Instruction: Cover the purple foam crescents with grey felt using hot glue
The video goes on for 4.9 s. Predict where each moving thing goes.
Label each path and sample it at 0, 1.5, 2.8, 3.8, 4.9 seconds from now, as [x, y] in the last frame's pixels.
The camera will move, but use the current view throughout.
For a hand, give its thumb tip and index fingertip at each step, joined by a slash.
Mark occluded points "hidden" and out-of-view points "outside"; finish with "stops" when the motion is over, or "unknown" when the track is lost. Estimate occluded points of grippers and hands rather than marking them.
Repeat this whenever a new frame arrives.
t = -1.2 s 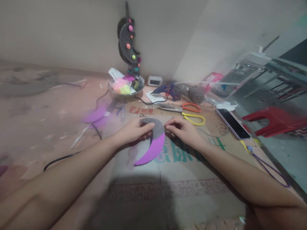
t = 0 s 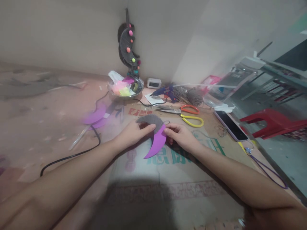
left hand: [155, 126]/[155, 128] [157, 130]/[152, 139] [158, 131]/[157, 136] [160, 131]/[151, 133] [157, 124]/[149, 131]
right hand: [163, 130]/[162, 134] [166, 128]/[164, 131] [170, 124]/[162, 128] [162, 131]/[164, 137] [170, 122]/[171, 127]

